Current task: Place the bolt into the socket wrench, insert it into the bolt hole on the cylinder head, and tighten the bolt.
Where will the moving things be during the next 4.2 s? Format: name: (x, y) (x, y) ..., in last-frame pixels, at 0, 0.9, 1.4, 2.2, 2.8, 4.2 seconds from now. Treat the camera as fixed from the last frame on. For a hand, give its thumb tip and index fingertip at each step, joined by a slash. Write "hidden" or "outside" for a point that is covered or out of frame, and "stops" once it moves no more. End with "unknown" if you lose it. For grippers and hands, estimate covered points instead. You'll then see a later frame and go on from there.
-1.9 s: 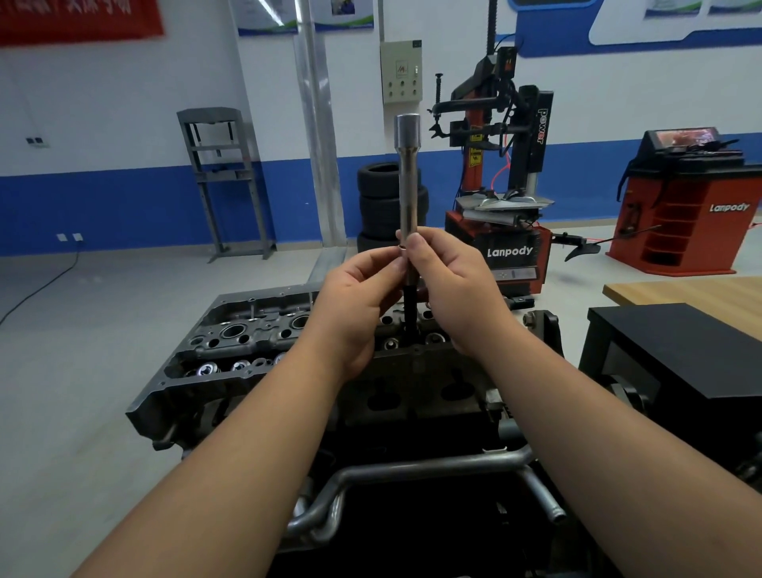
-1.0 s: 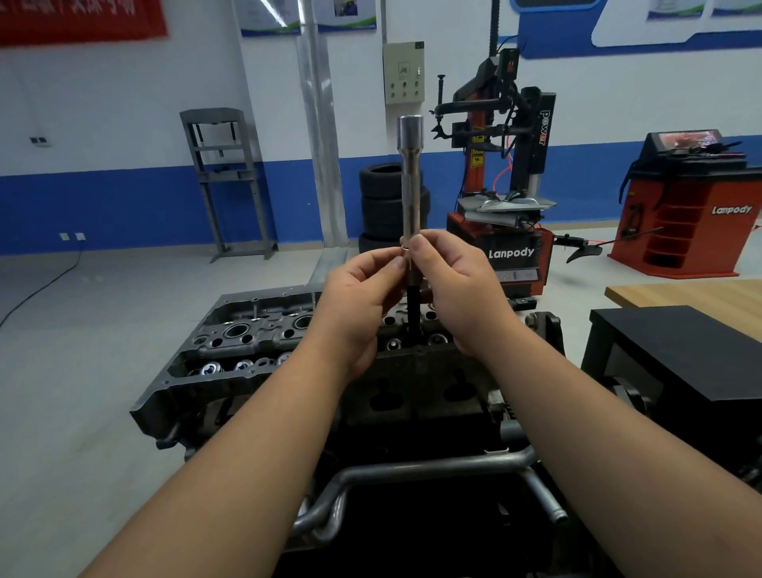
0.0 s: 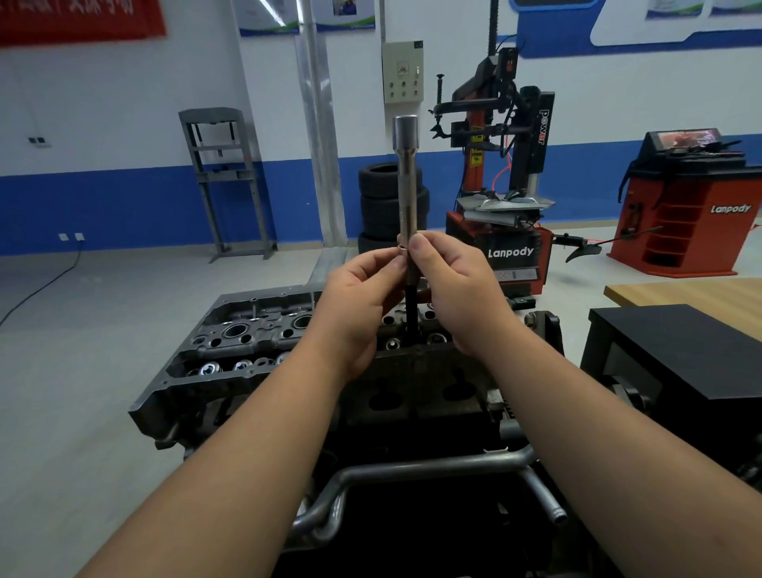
left hand: (400, 260)/(416, 250) (399, 259)/(414, 250) (400, 262)/(416, 252) (413, 264)/(414, 258) (405, 262)/(416, 254) (415, 265)/(417, 255)

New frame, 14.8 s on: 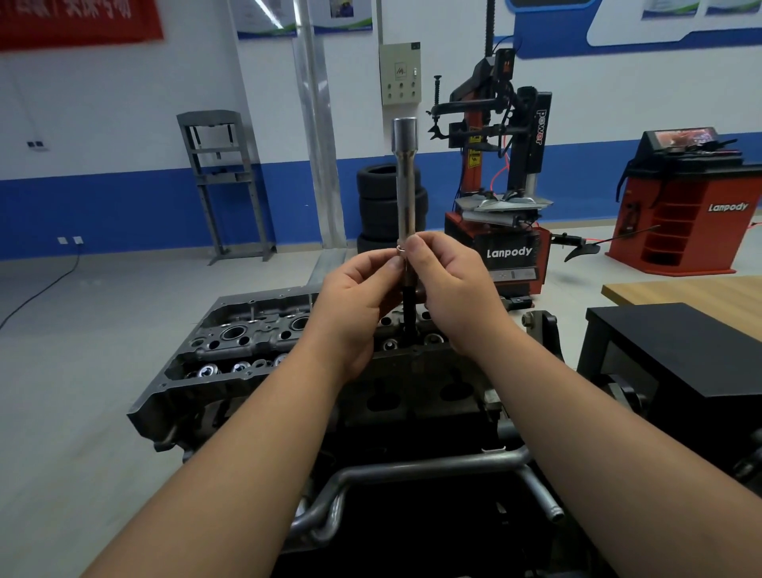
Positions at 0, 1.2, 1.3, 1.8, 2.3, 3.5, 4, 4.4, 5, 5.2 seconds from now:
right hand: (409, 239)/(393, 246) (404, 239)/(399, 245) (411, 238)/(396, 244) (398, 244)/(390, 245) (396, 246)/(399, 243) (408, 240)/(394, 244) (402, 242)/(392, 243) (403, 242)/(390, 243) (398, 243)/(397, 246) (410, 238)/(391, 246)

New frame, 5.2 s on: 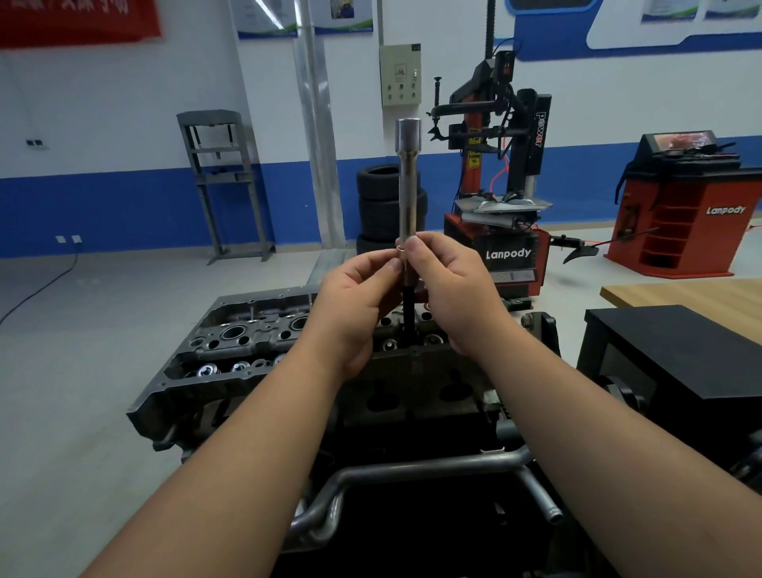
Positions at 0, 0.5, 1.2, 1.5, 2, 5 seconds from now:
chrome socket wrench extension with black bit: (407, 231) (407, 231) (393, 238) (399, 239) (352, 140) hidden
left hand: (397, 263)/(410, 254) (402, 265)/(412, 257) (411, 253)/(425, 252) (416, 254)/(427, 251) (386, 161)/(389, 170) unknown
right hand: (411, 238)/(391, 246) (405, 240)/(391, 242) (423, 234)/(394, 241) (429, 255)/(398, 250) (386, 314)/(399, 285) unknown

